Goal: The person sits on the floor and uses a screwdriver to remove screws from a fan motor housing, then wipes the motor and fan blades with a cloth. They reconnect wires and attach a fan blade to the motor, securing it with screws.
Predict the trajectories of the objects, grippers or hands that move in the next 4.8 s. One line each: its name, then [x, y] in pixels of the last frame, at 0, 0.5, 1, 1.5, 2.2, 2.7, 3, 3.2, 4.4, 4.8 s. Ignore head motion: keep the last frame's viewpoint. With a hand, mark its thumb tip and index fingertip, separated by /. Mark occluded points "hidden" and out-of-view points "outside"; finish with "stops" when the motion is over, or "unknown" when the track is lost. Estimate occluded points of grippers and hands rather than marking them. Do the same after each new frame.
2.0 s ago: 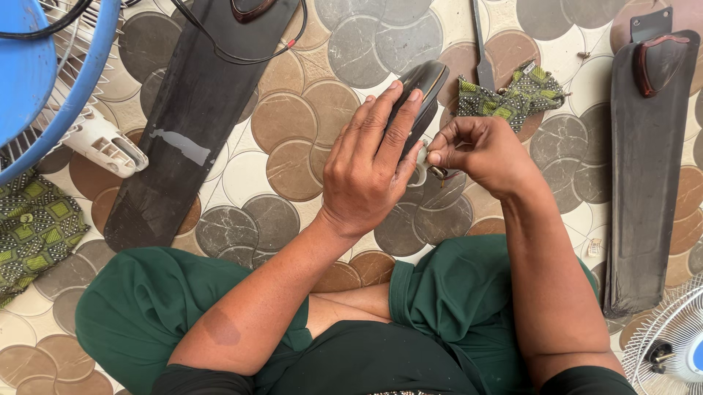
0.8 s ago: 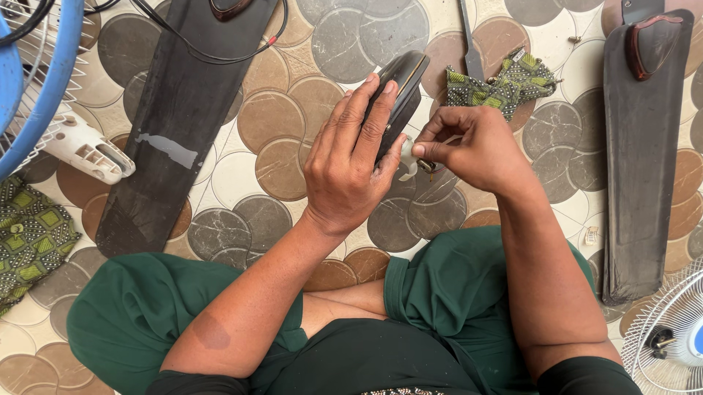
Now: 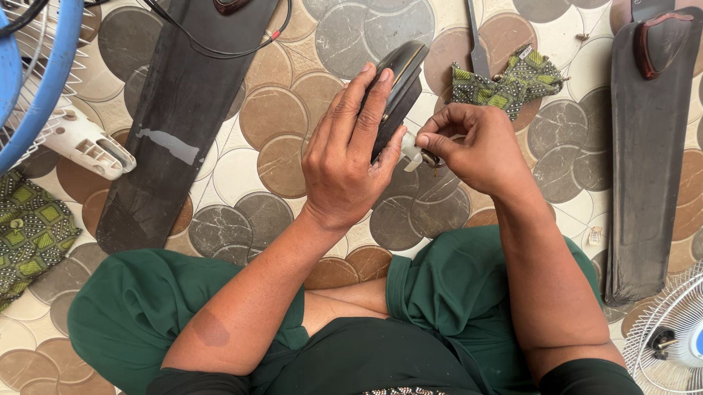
black round fan motor: [393, 93] [399, 98] [406, 100] [413, 101] [404, 99] stops
left hand: [402, 127]/[389, 76] [407, 140]/[402, 76] [405, 156]/[414, 80] [404, 149]/[418, 91] [401, 140]/[408, 81] [400, 138]/[410, 81] [402, 140]/[403, 80] [401, 141]/[406, 83] [402, 140]/[406, 86] [397, 143]/[396, 83]
right hand: [421, 139]/[427, 138] [419, 144]/[424, 143] [422, 150]/[424, 147] [419, 153]/[422, 153] [422, 147]/[423, 143] [420, 147]/[422, 142] [419, 151]/[425, 144] [421, 145]/[421, 137] [413, 160]/[423, 151] [418, 149]/[423, 144]

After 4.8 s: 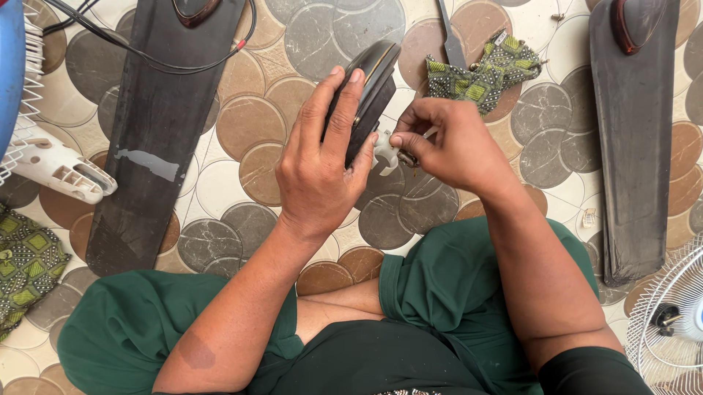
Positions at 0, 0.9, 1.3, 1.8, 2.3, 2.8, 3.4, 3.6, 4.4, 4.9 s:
black round fan motor: [370, 97] [375, 97] [372, 99] [369, 96] [360, 94] [361, 97] [376, 101] [378, 105] stops
small green patterned cloth: [482, 74] [482, 74] [482, 74] [482, 74] [482, 74] [482, 74] [643, 50] [536, 45] stops
left hand: [372, 138]/[359, 78] [376, 136]/[370, 89] [374, 139]/[367, 85] [373, 132]/[353, 78] [369, 131]/[343, 74] [367, 133]/[345, 77] [375, 134]/[356, 77] [376, 140]/[361, 81] [378, 143]/[369, 88] [379, 145]/[375, 87]
right hand: [396, 142]/[402, 136] [395, 150]/[406, 141] [384, 145]/[394, 140] [414, 128]/[422, 120] [390, 139]/[400, 134] [395, 138]/[412, 104] [600, 57]/[627, 49] [525, 161]/[538, 150] [483, 100]/[493, 94] [477, 96]/[490, 93]

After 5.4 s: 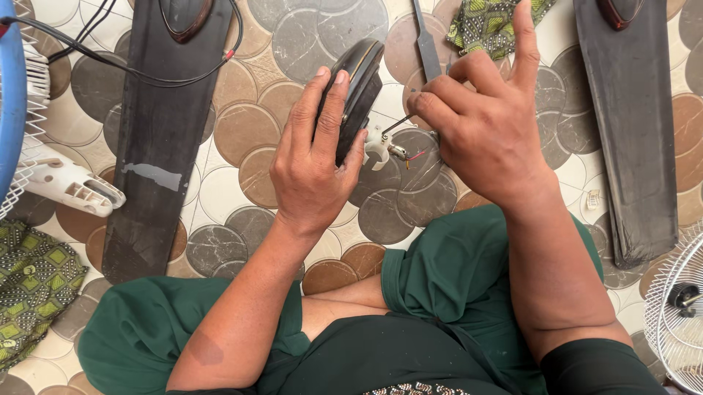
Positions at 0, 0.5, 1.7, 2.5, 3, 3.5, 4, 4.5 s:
thin metal screwdriver shaft: [409, 117] [412, 124] hidden [408, 127] [413, 123] [418, 125] [422, 112] [422, 113]
left hand: [361, 134]/[343, 77] [364, 135]/[345, 79] [369, 135]/[355, 83] [361, 136]/[335, 76] [364, 136]/[348, 83] [364, 140]/[354, 85] [355, 131]/[318, 71] [358, 134]/[328, 77]
right hand: [435, 99]/[424, 103] [446, 105]/[432, 114] [407, 103]/[370, 120] [417, 135]/[405, 119] [411, 132]/[397, 126] [398, 133]/[407, 128] [415, 122]/[405, 123] [415, 126]/[400, 124]

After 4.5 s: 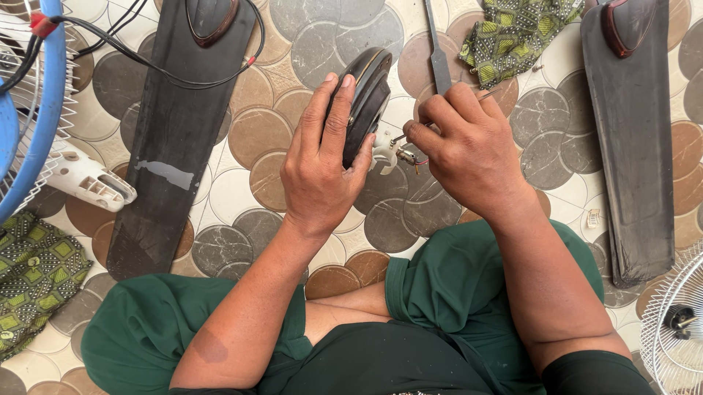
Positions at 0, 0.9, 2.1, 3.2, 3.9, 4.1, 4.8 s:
left hand: [372, 139]/[348, 81] [382, 146]/[377, 93] [380, 143]/[370, 88] [377, 146]/[369, 91] [377, 145]/[363, 86] [380, 146]/[372, 92] [377, 143]/[360, 84]
right hand: [429, 133]/[415, 130] [409, 140]/[421, 127] [422, 137]/[426, 130] [436, 140]/[423, 134] [442, 139]/[429, 135] [427, 142]/[426, 140] [426, 153]/[420, 133]

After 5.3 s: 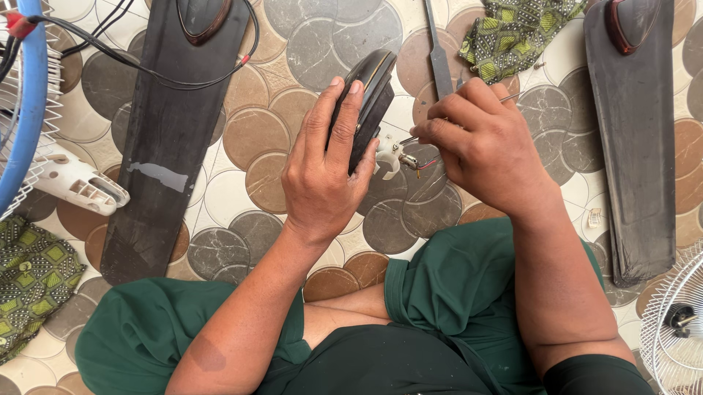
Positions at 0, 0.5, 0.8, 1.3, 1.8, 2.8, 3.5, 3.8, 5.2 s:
black round fan motor: [368, 105] [370, 106] [377, 104] [382, 104] [378, 104] [371, 102] [364, 124] [360, 131] [345, 121]
thin metal screwdriver shaft: [453, 122] [449, 123] [448, 134] [443, 124] [441, 124] hidden [431, 143] [421, 160] [455, 148]
left hand: [375, 143]/[359, 86] [377, 145]/[364, 88] [381, 145]/[376, 94] [381, 149]/[384, 100] [380, 143]/[375, 92] [375, 141]/[367, 88] [367, 156]/[356, 108] [363, 161]/[355, 119] [357, 146]/[321, 91]
right hand: [437, 135]/[421, 133] [431, 138]/[415, 135] [430, 152]/[419, 145] [412, 145]/[428, 132] [427, 138]/[426, 134] [414, 134]/[421, 140] [405, 164]/[405, 154] [400, 163]/[399, 156] [453, 134]/[465, 98]

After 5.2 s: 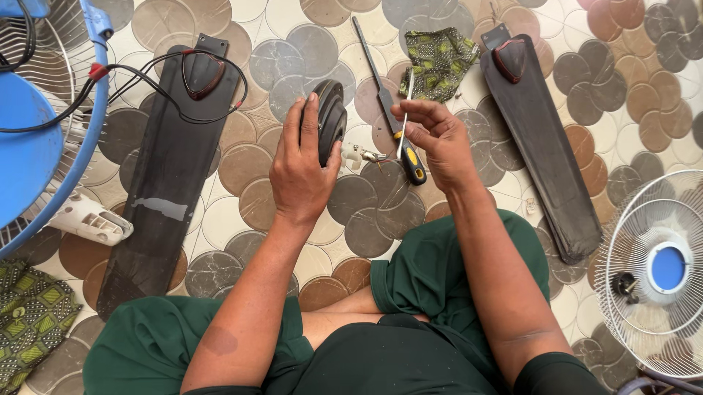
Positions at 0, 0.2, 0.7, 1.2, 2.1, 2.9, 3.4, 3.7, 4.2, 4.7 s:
black round fan motor: [328, 121] [337, 114] [345, 108] [337, 109] [365, 128] [342, 120] [332, 117] [337, 114] [347, 120] [346, 120]
thin metal screwdriver shaft: [405, 115] [385, 111] [329, 115] [273, 119] hidden [405, 74] [400, 114] [395, 108] [388, 136] [388, 135]
left hand: [339, 145]/[311, 95] [344, 141]/[321, 91] [349, 137]/[334, 90] [339, 136]/[316, 88] [405, 163]/[405, 122] [346, 154]/[337, 103] [331, 139]/[304, 85] [335, 142]/[316, 88] [345, 148]/[338, 98] [346, 149]/[339, 99]
right hand: [405, 129]/[406, 104] [397, 122]/[398, 102] [389, 117]/[391, 98] [371, 132]/[357, 109] [282, 131]/[286, 134] [399, 73]/[398, 59] [407, 108]/[406, 97] [402, 106]/[423, 53] [385, 133]/[383, 131] [378, 136]/[382, 131]

